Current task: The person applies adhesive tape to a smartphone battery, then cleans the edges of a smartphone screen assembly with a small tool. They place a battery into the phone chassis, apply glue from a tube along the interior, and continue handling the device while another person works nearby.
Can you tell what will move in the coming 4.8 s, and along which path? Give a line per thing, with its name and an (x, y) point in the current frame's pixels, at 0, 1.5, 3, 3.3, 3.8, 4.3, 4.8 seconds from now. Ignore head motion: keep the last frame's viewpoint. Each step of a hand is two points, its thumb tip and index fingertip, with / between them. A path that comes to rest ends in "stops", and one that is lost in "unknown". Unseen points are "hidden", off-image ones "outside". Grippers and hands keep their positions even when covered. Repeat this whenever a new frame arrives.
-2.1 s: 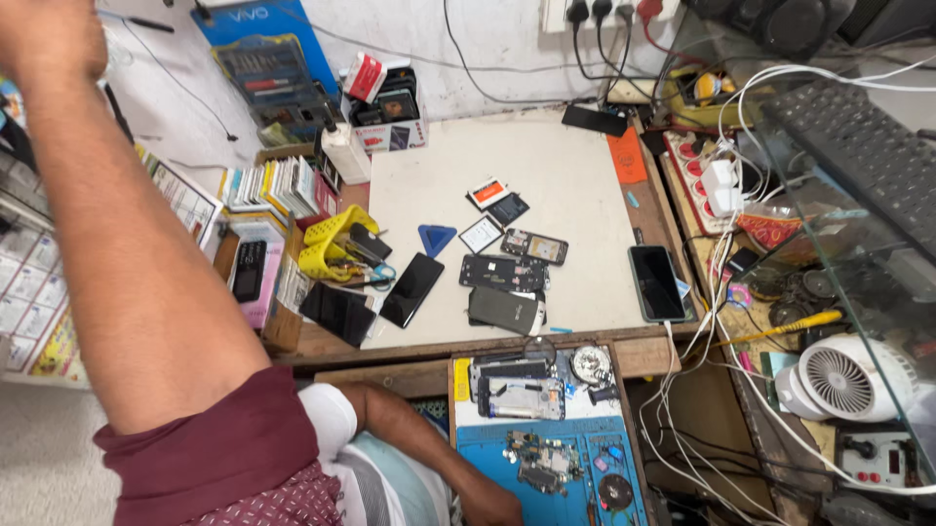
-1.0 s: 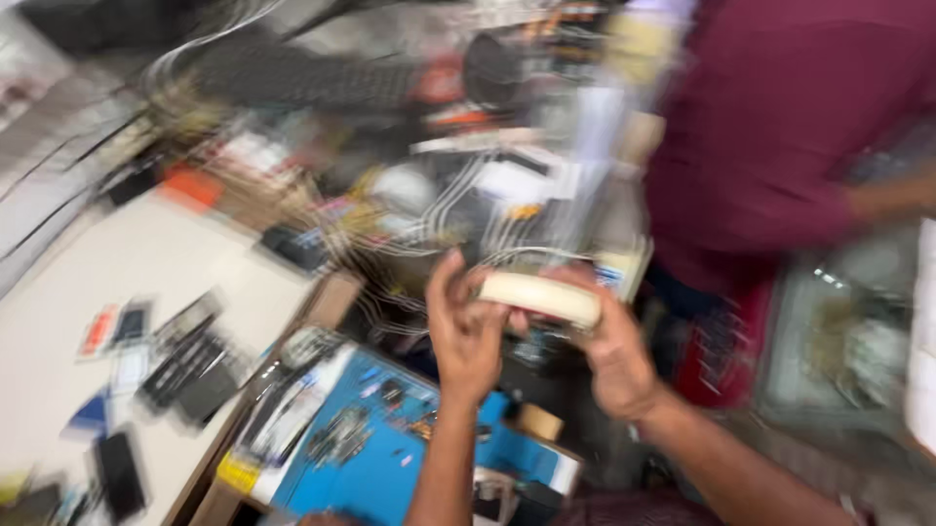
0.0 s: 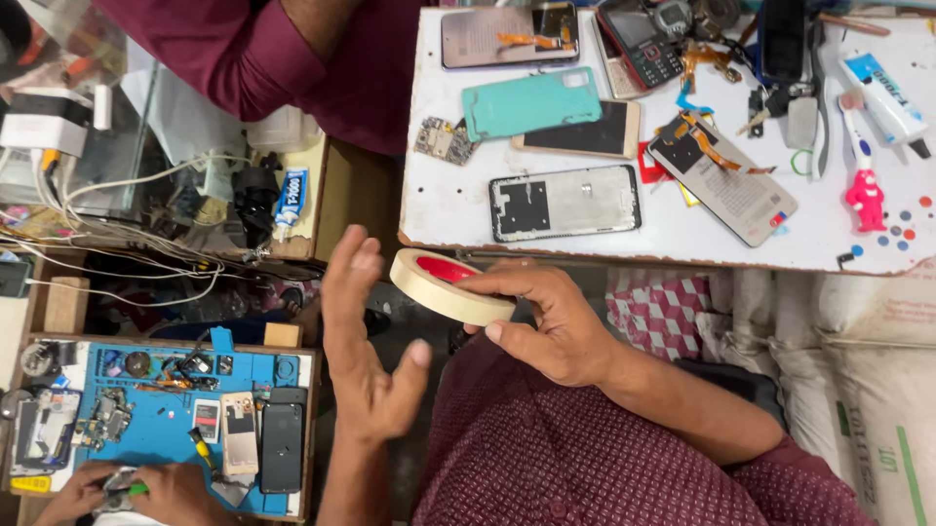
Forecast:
masking tape roll with red core: (452, 286) (465, 346) (480, 326) (477, 316) (458, 317) (434, 312) (424, 327)
left hand: (432, 328)/(377, 251) (383, 329)/(436, 314) (417, 340)/(443, 316) (416, 321)/(445, 299) (475, 343)/(445, 315) (463, 349)/(432, 323) (452, 359)/(418, 335)
right hand: (491, 332)/(460, 291) (531, 360)/(490, 336) (552, 358)/(499, 334) (531, 346)/(491, 326) (504, 330)/(470, 310) (488, 321)/(450, 317) (473, 345)/(433, 330)

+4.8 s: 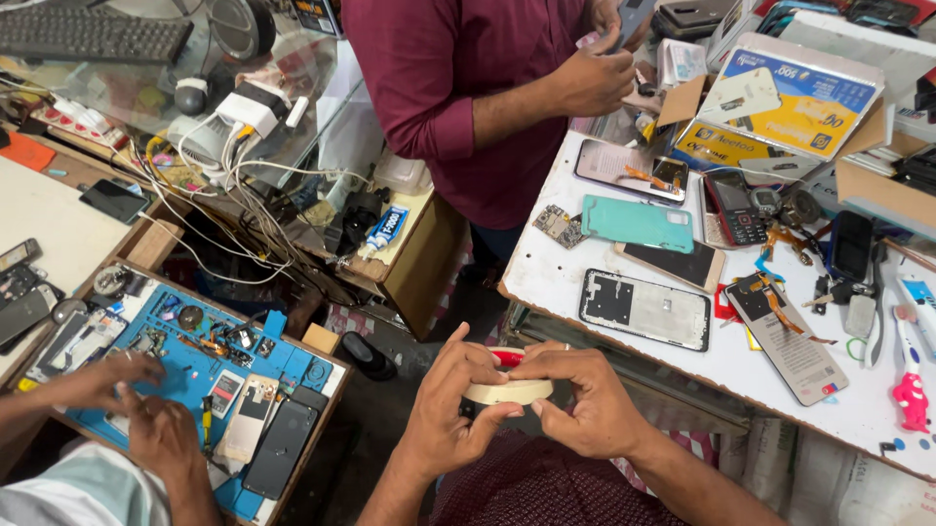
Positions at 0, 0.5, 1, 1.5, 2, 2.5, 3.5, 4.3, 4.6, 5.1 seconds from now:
masking tape roll with red core: (506, 377) (491, 349) (497, 341) (512, 366) (522, 438) (525, 418) (474, 383) (467, 375) (458, 366) (471, 380)
left hand: (524, 412)/(501, 381) (502, 380)/(477, 359) (526, 381)/(506, 364) (547, 430)/(523, 403) (527, 453)/(521, 414) (535, 444)/(548, 405) (494, 405)/(502, 366) (489, 398)/(483, 353) (474, 386)/(469, 350) (466, 385)/(472, 382)
right hand: (540, 409)/(512, 382) (531, 354)/(537, 336) (540, 354)/(547, 344) (578, 325)/(577, 319) (565, 430)/(562, 418) (607, 395)/(608, 394) (529, 372)/(532, 355) (530, 355)/(529, 345) (515, 372)/(517, 362) (502, 387)/(502, 376)

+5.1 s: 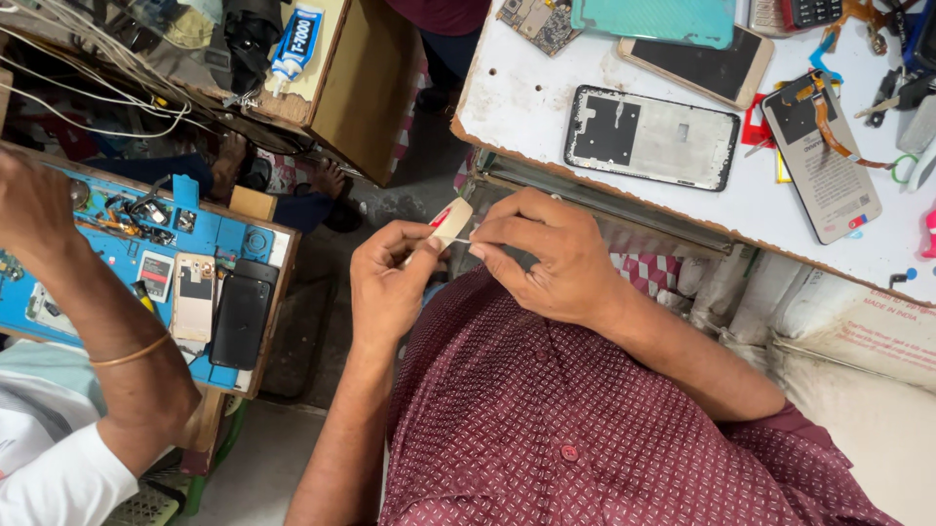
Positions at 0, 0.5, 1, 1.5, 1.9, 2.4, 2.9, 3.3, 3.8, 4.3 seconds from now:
masking tape roll with red core: (439, 234) (438, 232) (459, 242) (372, 229) (393, 225) (393, 210) (386, 205) (398, 201) (325, 183) outside
strip of masking tape: hidden hidden hidden hidden hidden (426, 219) (428, 219) (425, 239) (638, 238) (839, 238)
left hand: (433, 241)/(440, 236) (428, 244)/(436, 239) (433, 249)/(436, 242) (370, 242)/(364, 232) (367, 218)/(374, 212) (399, 229)/(389, 210) (399, 232)/(385, 211) (394, 223)/(387, 209) (335, 206)/(320, 188) (575, 68)/(601, 38)
right hand: (475, 251)/(476, 239) (486, 242)/(485, 230) (490, 314)/(487, 305) (507, 243)/(504, 226) (494, 277)/(527, 270) (443, 233)/(457, 206) (447, 230)/(456, 211) (436, 264)/(445, 258) (545, 195)/(554, 151) (757, 287)/(837, 268)

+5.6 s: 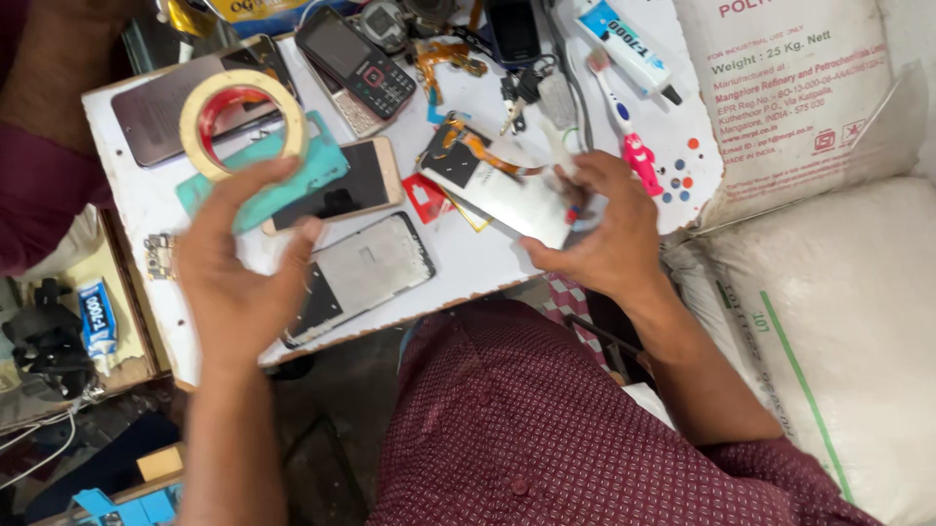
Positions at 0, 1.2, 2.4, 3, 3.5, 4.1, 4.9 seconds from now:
phone screen assembly with orange flex cable: (497, 183) (518, 219) (524, 213) (525, 216) (523, 219) (520, 218) (529, 209)
strip of masking tape: (556, 146) (491, 192) (501, 179) (500, 181) (501, 180) (500, 175) (508, 170)
left hand: (318, 229)/(282, 177) (512, 218)/(485, 144) (517, 199)/(507, 158) (499, 190)/(506, 161) (485, 187)/(502, 162) stops
right hand: (528, 244)/(584, 158) (528, 190)/(531, 177) (535, 175)/(536, 160) (535, 173)/(536, 158) (535, 172)/(535, 158) (538, 168)/(538, 151) (503, 190)/(514, 145)

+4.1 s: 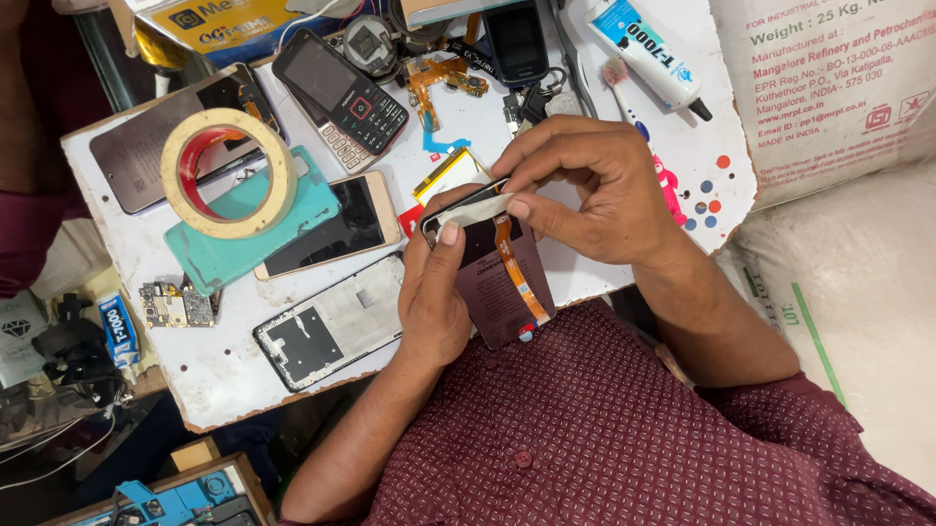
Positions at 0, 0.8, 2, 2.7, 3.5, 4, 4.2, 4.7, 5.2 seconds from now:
phone screen assembly with orange flex cable: (490, 266) (495, 262) (496, 267) (504, 268) (483, 228) (590, 228) (567, 231) (490, 240) (499, 235)
strip of masking tape: (474, 210) (481, 206) (477, 214) (472, 213) (420, 178) (551, 170) (526, 183) (444, 204) (452, 195)
left hand: (449, 227)/(478, 193) (447, 226)/(480, 190) (443, 229)/(483, 194) (476, 247)/(480, 192) (450, 221)/(438, 154) (526, 306)/(479, 187) (428, 382)/(382, 281) (320, 392)/(174, 344) (304, 404)/(224, 340)
right hand: (514, 205)/(513, 186) (474, 232)/(487, 178) (507, 189)/(498, 179) (495, 201)/(505, 183) (506, 343)/(554, 193) (578, 297)/(629, 202) (576, 289)/(614, 200) (522, 293)/(541, 206) (522, 288)/(551, 198)

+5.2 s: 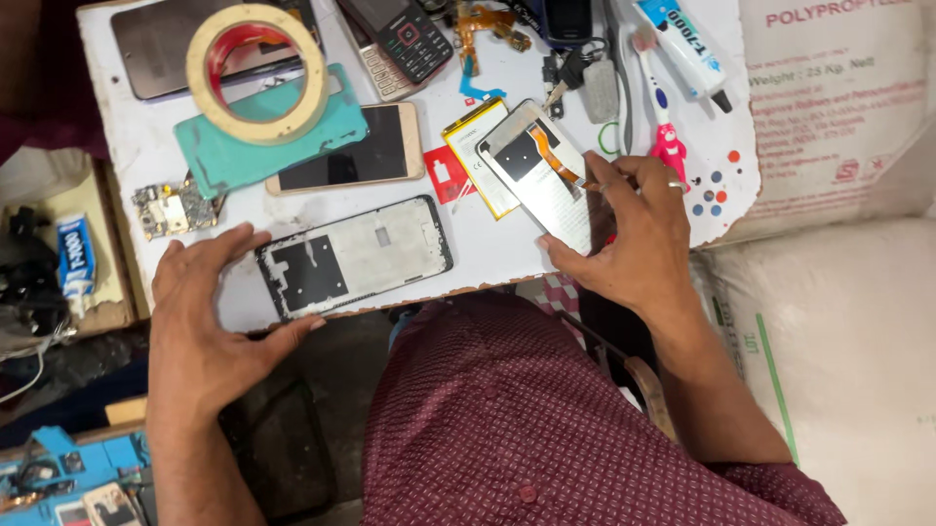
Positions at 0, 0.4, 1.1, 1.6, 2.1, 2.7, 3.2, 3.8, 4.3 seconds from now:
phone screen assembly with orange flex cable: (544, 178) (515, 162) stops
black and silver phone chassis frame: (354, 257) (306, 281) (287, 274) (345, 252) (356, 245) (355, 252) (319, 218) (326, 209) (343, 244)
strip of masking tape: (507, 130) (486, 110) stops
small thin scraping tool: (459, 194) (459, 194) (437, 201) (417, 206) (298, 212) hidden hidden hidden (406, 178)
left hand: (307, 321)/(243, 230) (259, 330)/(180, 227) (160, 242)/(214, 155) (247, 220)/(291, 140) (284, 230)/(323, 168) (283, 222)/(338, 152) (221, 192)/(286, 122) (223, 172)/(270, 108) (223, 213)/(317, 144)
right hand: (547, 243)/(595, 158) (473, 282)/(502, 185) (491, 275)/(471, 268) (427, 208)/(409, 192) (312, 217)/(304, 206) (312, 236)/(304, 228) (339, 278)/(326, 272) (389, 315)/(367, 316) (425, 193)/(420, 189)

